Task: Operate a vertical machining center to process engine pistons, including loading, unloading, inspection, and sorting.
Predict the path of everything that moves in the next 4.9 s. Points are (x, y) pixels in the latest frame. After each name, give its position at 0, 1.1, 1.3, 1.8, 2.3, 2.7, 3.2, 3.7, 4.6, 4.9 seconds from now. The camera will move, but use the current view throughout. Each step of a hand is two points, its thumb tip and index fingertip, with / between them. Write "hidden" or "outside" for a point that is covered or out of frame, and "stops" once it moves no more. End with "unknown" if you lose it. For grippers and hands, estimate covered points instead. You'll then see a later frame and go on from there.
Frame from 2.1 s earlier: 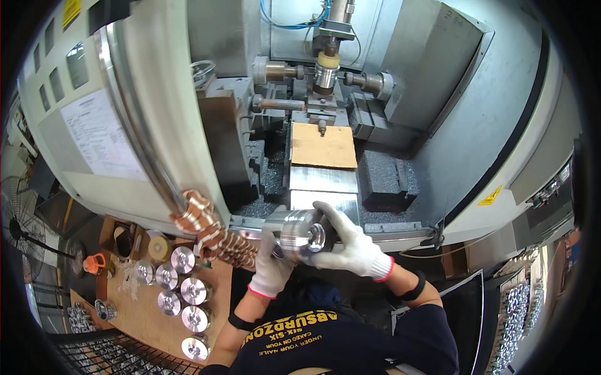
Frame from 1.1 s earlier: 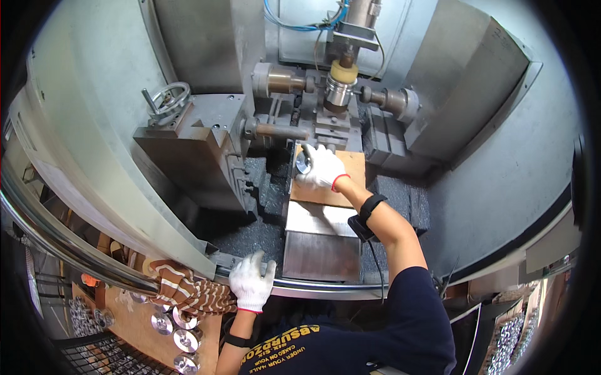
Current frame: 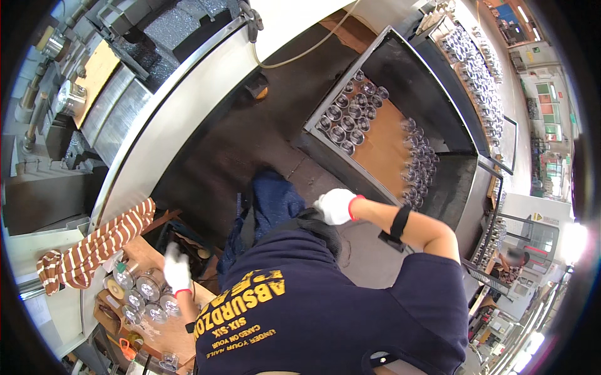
left hand: (183, 254)/(175, 244) (265, 274)/(256, 275) (206, 245)/(198, 236) (339, 123)/(328, 104) (379, 155)/(356, 153) (266, 142)/(262, 134) (108, 174)/(113, 181) (109, 171)/(114, 181) (113, 168)/(116, 177) (110, 166)/(115, 175)
right hand: (326, 217)/(320, 211) (301, 126)/(287, 124) (268, 14)/(245, 5) unknown

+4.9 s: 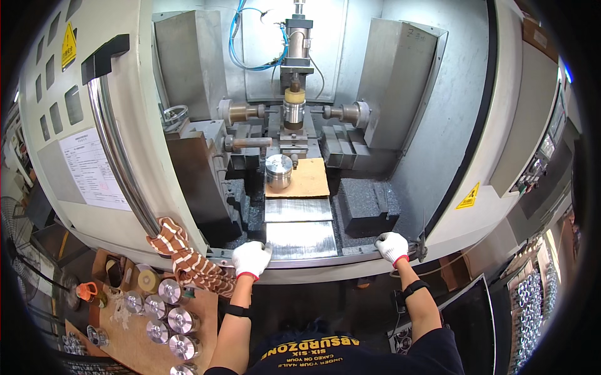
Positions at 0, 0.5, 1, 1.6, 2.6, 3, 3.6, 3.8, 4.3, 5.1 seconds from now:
aluminum engine piston: (294, 112) (294, 112) (294, 112) (294, 112) (294, 112) (294, 112) (317, 188) (316, 227) (317, 221) (317, 221)
round yellow clamping pad: (295, 96) (295, 96) (295, 96) (295, 96) (300, 125) (360, 199) (390, 224) (380, 226) (312, 293) (262, 301)
air blow gun with hose: (421, 247) (421, 247) (421, 247) (421, 247) (421, 247) (421, 247) (421, 247) (421, 247) (421, 247) (394, 189)
left hand: (271, 246)/(262, 251) (271, 243)/(263, 251) (271, 241)/(264, 248) (270, 245)/(262, 254) (258, 260)/(251, 250) (320, 176)/(310, 150) (323, 201)/(317, 169) (324, 241)/(318, 212) (290, 271)/(326, 282) (239, 286)/(268, 285)
right hand: (378, 242)/(379, 240) (378, 241)/(380, 240) (380, 239)/(382, 238) (381, 240)/(382, 240) (291, 131)/(308, 113) (356, 211)/(363, 186) (390, 234)/(392, 220) (381, 237)/(381, 219) (338, 299)/(336, 270) (387, 198)/(392, 182)

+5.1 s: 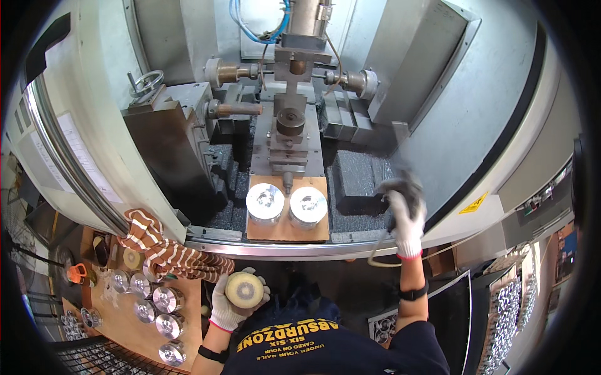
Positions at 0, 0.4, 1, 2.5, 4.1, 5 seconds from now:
aluminum engine piston: (265, 203) (265, 203) (265, 203) (292, 114) stops
round yellow clamping pad: (244, 291) (229, 257) (215, 220) (214, 226) (276, 263) (296, 88)
air blow gun with hose: (399, 186) (335, 131) (411, 246) stops
left hand: (221, 272)/(251, 271) (203, 241)/(236, 234) (193, 210)/(221, 200) (189, 219)/(217, 205) (161, 266)/(175, 254) (267, 233)/(257, 228)
right hand: (389, 194)/(397, 176) (335, 140)/(340, 136) (405, 266)/(401, 267) (286, 113)/(292, 90) (298, 229)/(268, 249) (289, 98)/(306, 82)

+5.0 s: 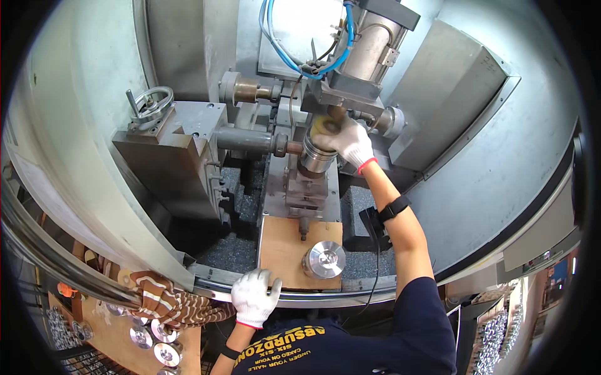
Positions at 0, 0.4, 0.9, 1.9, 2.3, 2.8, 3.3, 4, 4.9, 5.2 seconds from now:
aluminum engine piston: (324, 260) (324, 260) (324, 260) outside outside (119, 364) (99, 344) stops
aluminum engine piston: (116, 308) (116, 308) (116, 308) (116, 308) (116, 308) (116, 308) (116, 308) (115, 310) (232, 364) (293, 223)
left hand: (279, 280)/(269, 275) (278, 278)/(266, 274) (285, 273)/(280, 248) outside/(246, 373) outside outside outside outside outside/(237, 351) (265, 301)/(248, 282)
right hand: (317, 140)/(335, 120) (362, 203)/(373, 179) (524, 275)/(519, 274) (342, 318)/(350, 326) outside (129, 366)/(126, 357) (117, 347)/(103, 343) (125, 318)/(106, 293) outside/(219, 338) (284, 237)/(305, 194)

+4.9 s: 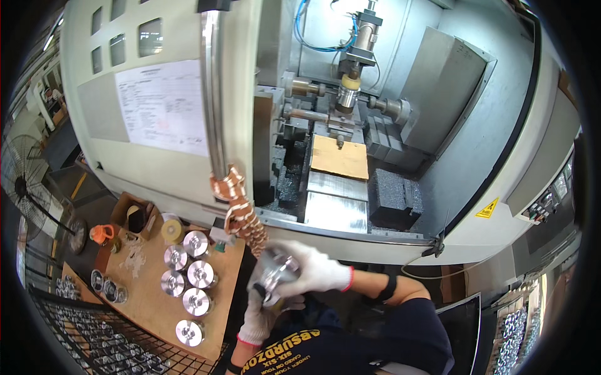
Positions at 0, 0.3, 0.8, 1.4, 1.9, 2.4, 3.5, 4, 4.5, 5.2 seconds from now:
aluminum engine piston: (276, 271) (331, 168) (325, 147) stops
aluminum engine piston: hidden hidden hidden hidden hidden hidden outside outside outside (240, 365)
aluminum engine piston: hidden hidden hidden hidden hidden hidden outside outside outside (291, 350)
left hand: (253, 290)/(279, 272) (307, 228)/(295, 211) (294, 222)/(287, 217) (288, 196)/(275, 190) (323, 318)/(328, 304) outside outside outside outside (237, 371)/(228, 350)
right hand: (279, 294)/(269, 244) (326, 176)/(340, 151) (317, 155)/(329, 135) (341, 345)/(351, 332) outside outside outside outside outside/(377, 374) (293, 345)/(285, 338)

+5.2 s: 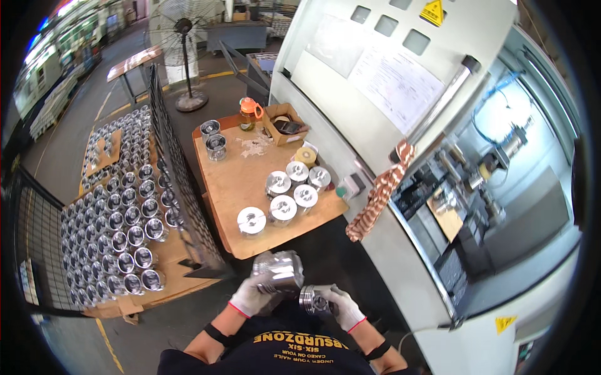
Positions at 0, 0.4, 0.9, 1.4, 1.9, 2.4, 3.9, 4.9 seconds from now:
aluminum engine piston: (279, 272) (269, 170) (275, 152) (279, 148) stops
aluminum engine piston: (316, 300) (362, 290) (351, 279) (347, 252) (291, 228) (258, 204) (267, 159) (267, 159)
left hand: (269, 274)/(277, 257) (279, 182)/(247, 152) (280, 161)/(279, 136) (289, 190)/(278, 189) (279, 233)/(284, 222) (246, 209)/(245, 202) (353, 254)/(356, 242) (404, 215)/(399, 211)
right hand: (321, 298)/(319, 289) (363, 285)/(363, 280) (357, 282)/(348, 281) (343, 266)/(345, 259) (313, 211)/(292, 208) (289, 181)/(274, 198) (412, 253)/(414, 250) (432, 330)/(435, 335)

